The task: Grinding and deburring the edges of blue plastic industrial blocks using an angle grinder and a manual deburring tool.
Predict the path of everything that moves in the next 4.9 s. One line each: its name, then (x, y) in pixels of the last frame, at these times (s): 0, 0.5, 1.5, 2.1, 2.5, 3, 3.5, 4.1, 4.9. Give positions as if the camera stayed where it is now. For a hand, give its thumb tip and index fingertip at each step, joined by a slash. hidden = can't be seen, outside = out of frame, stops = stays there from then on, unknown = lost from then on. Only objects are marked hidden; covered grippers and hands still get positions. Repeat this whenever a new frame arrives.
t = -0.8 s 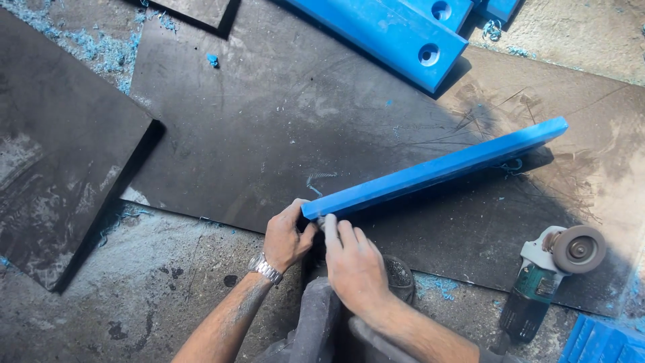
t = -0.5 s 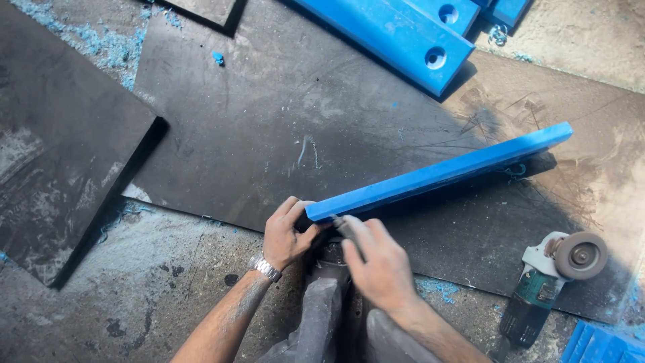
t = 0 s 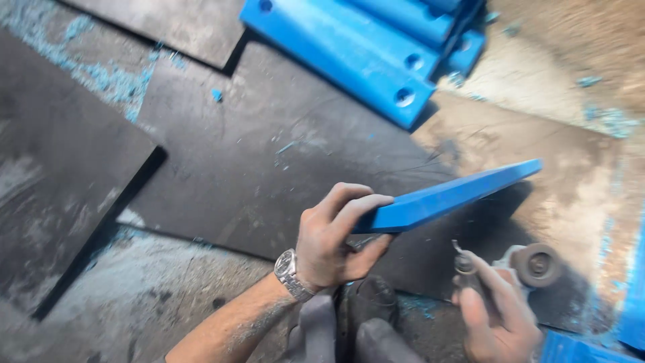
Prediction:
blue plastic block with two holes: (443, 199) outside outside outside outside (624, 253) (331, 240) outside outside
manual deburring tool: (474, 285) outside outside outside outside (530, 329) (427, 297) (563, 81) (463, 273)
left hand: (386, 234)/(385, 198) outside outside outside outside (578, 267)/(592, 215) (225, 224)/(226, 219) outside (364, 238)/(359, 238)
right hand: (464, 288)/(471, 257) outside outside outside outside (529, 335)/(523, 309) (445, 265)/(420, 263) (581, 49)/(560, 65) (399, 320)/(409, 305)

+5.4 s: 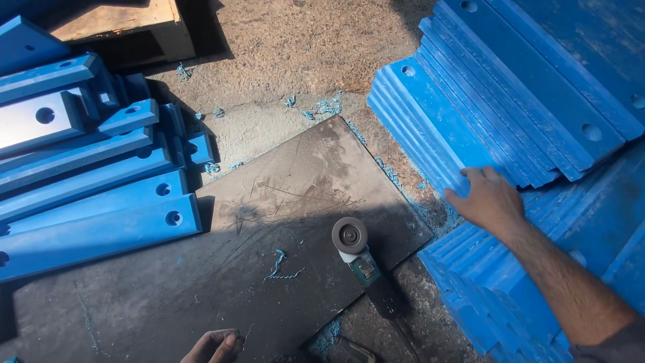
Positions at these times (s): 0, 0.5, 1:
blue plastic block with two holes: (445, 131) (443, 137) (422, 136)
left hand: (233, 335)/(233, 336) (233, 349)/(233, 352) (238, 352)/(237, 352)
right hand: (448, 198)/(469, 177) (448, 187)/(497, 165) (437, 179)/(454, 185)

